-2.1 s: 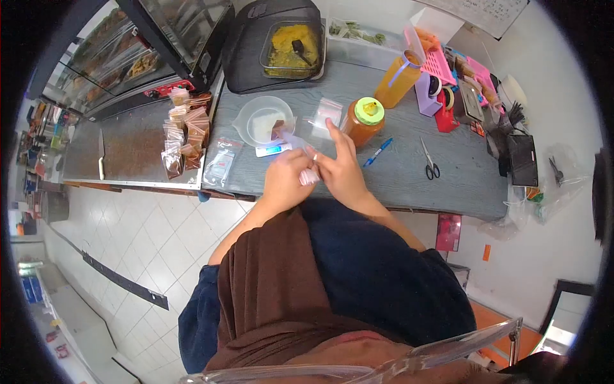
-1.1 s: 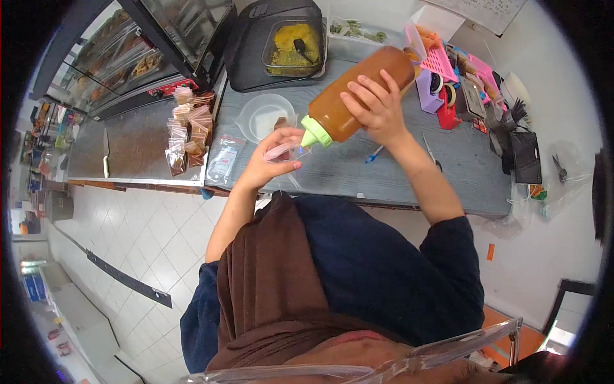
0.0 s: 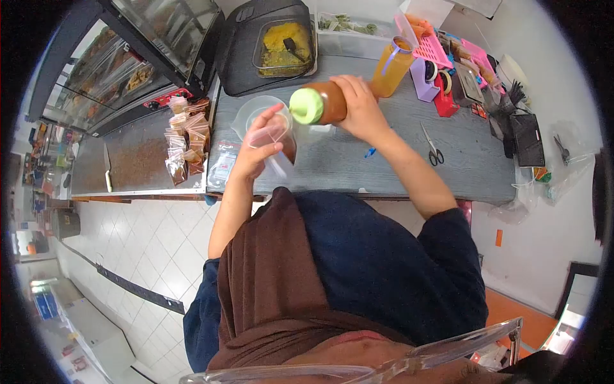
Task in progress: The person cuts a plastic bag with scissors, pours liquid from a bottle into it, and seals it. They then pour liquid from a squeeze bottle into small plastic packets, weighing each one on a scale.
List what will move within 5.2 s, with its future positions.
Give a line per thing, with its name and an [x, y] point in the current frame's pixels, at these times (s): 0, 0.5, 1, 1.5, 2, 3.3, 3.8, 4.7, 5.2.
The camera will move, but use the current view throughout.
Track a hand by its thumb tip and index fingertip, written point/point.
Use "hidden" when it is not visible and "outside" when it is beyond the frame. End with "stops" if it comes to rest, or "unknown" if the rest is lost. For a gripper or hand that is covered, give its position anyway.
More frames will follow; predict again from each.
sauce squeeze bottle with green cap: [321, 103] [357, 108] stops
bunch of empty zip bags: [266, 142] [248, 142] [257, 146] [249, 158] [259, 178] [190, 139] [204, 95] [245, 152] [259, 169]
small clear zip bag: [274, 125] [274, 125] [271, 136] [277, 147] [268, 170] [206, 140] [218, 100] [203, 98] [203, 98]
small clear zip bag: [285, 144] [254, 139] [251, 141] [247, 143] [243, 146] [259, 135] [282, 131] [280, 137] [277, 158]
left hand: [283, 146]/[280, 109] [258, 146]/[244, 132] [272, 143]/[265, 134] [262, 143]/[262, 144] [267, 166]/[263, 162] [193, 134]/[195, 134] [207, 94]/[205, 90] [264, 137]/[264, 136] [271, 155]/[268, 153]
right hand: [332, 114]/[333, 79] [320, 124]/[327, 106] [277, 133]/[271, 127] [285, 136]/[277, 138] [272, 160]/[280, 158] [266, 144]/[261, 134] [288, 140]/[283, 129] [287, 131]/[284, 119] [277, 151]/[278, 149]

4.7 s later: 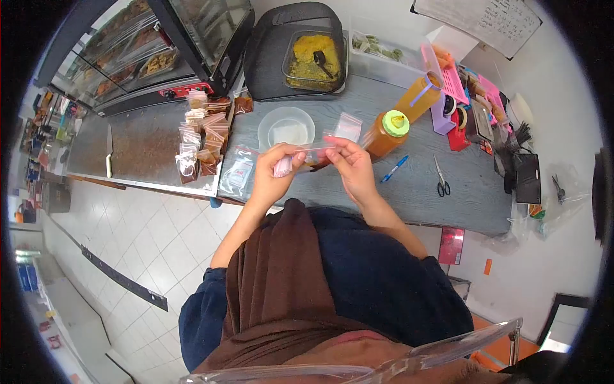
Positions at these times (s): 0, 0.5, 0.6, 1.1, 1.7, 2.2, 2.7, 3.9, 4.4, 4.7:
sauce squeeze bottle with green cap: [385, 134] [385, 134] [385, 134] [385, 134] [385, 134] [385, 134] [385, 134] [372, 135] [390, 109] [395, 106]
bunch of empty zip bags: [282, 167] [294, 187] [294, 188] [225, 121] [282, 175] [293, 166] [326, 186] [310, 173] [305, 172] [305, 169]
small clear zip bag: [317, 156] [310, 177] [311, 180] [245, 120] [244, 108] stops
small clear zip bag: hidden hidden hidden hidden hidden [316, 161] [334, 171] [325, 173] [317, 182] [322, 175]
left hand: [305, 156]/[304, 154] [308, 175]/[306, 172] [307, 177]/[304, 174] [236, 114]/[237, 114] [287, 150]/[297, 125] [300, 161]/[300, 144] [330, 181]/[329, 175] [330, 186]/[329, 150] [321, 181]/[329, 149] [317, 174]/[329, 144]
right hand: [328, 153]/[324, 140] [316, 171]/[315, 170] [313, 173]/[319, 172] [321, 161]/[336, 176] [312, 164]/[309, 152] [333, 168]/[331, 161] [339, 181]/[340, 177] [369, 143]/[381, 120] [390, 122]/[380, 113] [391, 118]/[379, 106]

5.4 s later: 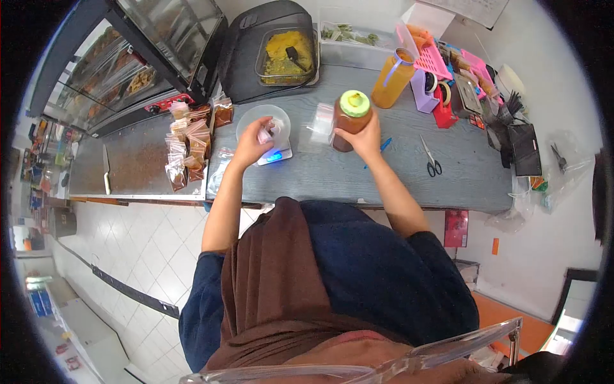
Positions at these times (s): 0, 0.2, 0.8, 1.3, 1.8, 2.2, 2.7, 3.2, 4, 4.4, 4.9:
sauce squeeze bottle with green cap: [351, 120] [351, 121] [351, 121] [351, 121] [351, 121] [351, 122] [355, 97] [356, 90] [360, 118] stops
bunch of empty zip bags: [264, 135] [274, 142] [287, 162] [304, 179] [312, 183] [285, 164] [275, 167] [275, 162] [254, 140] [246, 156] [256, 161]
small clear zip bag: [274, 128] [279, 134] [275, 136] [275, 136] [275, 136] [275, 136] [275, 136] [275, 136] [275, 136] [275, 139] [273, 152]
small clear zip bag: hidden hidden [303, 154] [316, 164] [319, 164] [299, 158] [294, 170] [296, 171] [262, 138] [253, 153] hidden
left hand: [273, 143]/[270, 119] [283, 147]/[280, 123] [298, 154]/[292, 138] [313, 173]/[307, 167] [320, 178]/[321, 160] [311, 173]/[301, 139] [296, 175]/[294, 140] [291, 170]/[297, 133] [274, 148]/[260, 127] [258, 159]/[243, 145] [269, 155]/[266, 151]
right hand: [336, 130]/[364, 103] [338, 132]/[366, 106] [322, 160]/[324, 153] [321, 171]/[322, 167] [323, 173]/[321, 159] [335, 131]/[364, 108] [349, 114]/[334, 105] [350, 106]/[336, 96] [346, 125]/[376, 99] [293, 142]/[284, 134] [272, 144]/[268, 136]

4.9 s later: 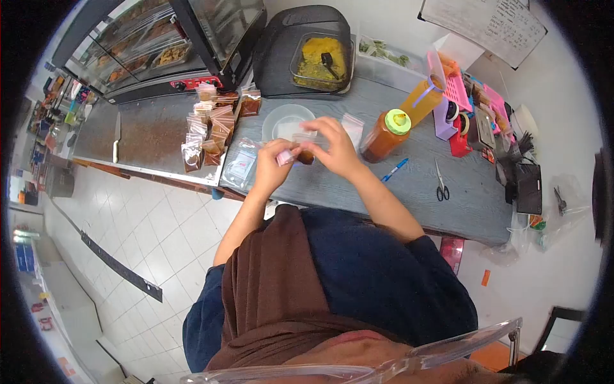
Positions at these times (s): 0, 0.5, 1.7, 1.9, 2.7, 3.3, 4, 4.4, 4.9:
bunch of empty zip bags: [286, 156] [282, 160] [240, 115] [259, 143] [265, 155] [205, 151] [263, 152] [314, 168] [333, 176]
small clear zip bag: [305, 151] [318, 157] [248, 105] [247, 105] [247, 105] hidden hidden hidden hidden
small clear zip bag: hidden hidden [276, 145] [284, 147] [298, 152] [241, 124] [254, 113] stops
small clear zip bag: hidden hidden hidden hidden hidden hidden [281, 151] [330, 156] [342, 159]
left hand: [300, 152]/[297, 148] [301, 150]/[300, 151] [246, 117]/[242, 99] [270, 147]/[270, 134] [285, 144]/[283, 145] [216, 139]/[207, 130] [271, 151]/[267, 131] [328, 163]/[323, 160] [336, 172]/[334, 164]
right hand: [306, 143]/[304, 134] [322, 145]/[316, 146] [277, 146]/[279, 142] [284, 139]/[285, 137] [299, 142]/[296, 141] [231, 115]/[251, 113] [292, 151]/[294, 146] [328, 165]/[333, 163] [344, 169]/[344, 158]

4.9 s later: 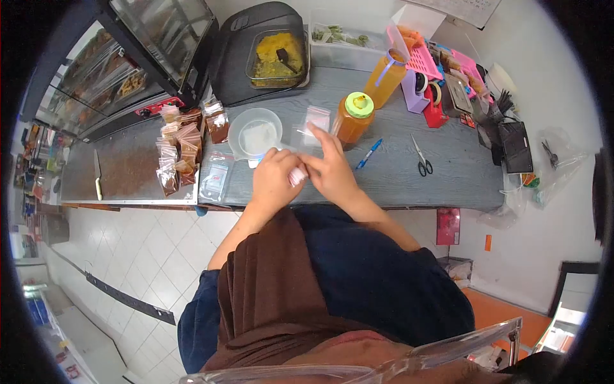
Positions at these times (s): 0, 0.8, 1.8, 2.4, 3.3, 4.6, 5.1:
sauce squeeze bottle with green cap: [352, 118] [329, 116] [340, 93] [351, 125] [346, 122] [336, 119] [342, 89]
bunch of empty zip bags: [297, 176] [268, 169] [262, 164] [240, 152] [275, 168] [272, 163] [268, 164]
small clear zip bag: [302, 156] [287, 163] [285, 170] [247, 154] [238, 159] stops
small clear zip bag: hidden hidden hidden hidden [287, 143] [291, 157] [281, 162]
left hand: [300, 171]/[296, 163] [290, 174]/[287, 141] [274, 163]/[283, 134] [250, 158]/[239, 135] [288, 159]/[280, 152] [296, 175]/[290, 139] [284, 167]/[284, 140]
right hand: [307, 167]/[304, 155] [326, 125]/[339, 95] [338, 105]/[320, 89] [338, 130]/[372, 108] [295, 157]/[295, 151] [326, 136]/[349, 106] [337, 101]/[322, 95]

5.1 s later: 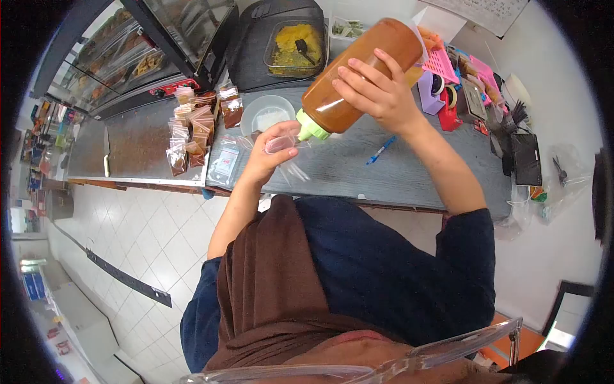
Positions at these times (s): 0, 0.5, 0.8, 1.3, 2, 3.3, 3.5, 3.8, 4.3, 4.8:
sauce squeeze bottle with green cap: [361, 79] [359, 67] [345, 89] [364, 113] stops
bunch of empty zip bags: [280, 149] [278, 143] [281, 139] [283, 120] [257, 143] [233, 146] [215, 134] [225, 116] [252, 133] [240, 144]
small clear zip bag: [251, 139] [251, 139] [251, 139] [262, 138] [274, 138] [246, 144] [230, 134] [222, 112] stops
small clear zip bag: [294, 146] [299, 144] [300, 134] [290, 114] [288, 117] [282, 119] [282, 120] [287, 123] [277, 126] [269, 137]
left hand: [296, 152]/[298, 126] [290, 142]/[297, 114] [291, 133]/[294, 107] [291, 125]/[284, 103] [259, 145]/[263, 137] [240, 134]/[239, 134] [223, 125]/[224, 125] [230, 117]/[221, 103] [268, 126]/[268, 125] [254, 134]/[253, 134]
right hand: [355, 91]/[340, 83] [357, 79]/[337, 65] [349, 98]/[340, 68] [351, 122]/[380, 99] [291, 151]/[291, 132] [253, 129]/[273, 125] [280, 112]/[296, 108] [291, 120]/[297, 116] [276, 123]/[274, 121] [271, 127]/[268, 128]

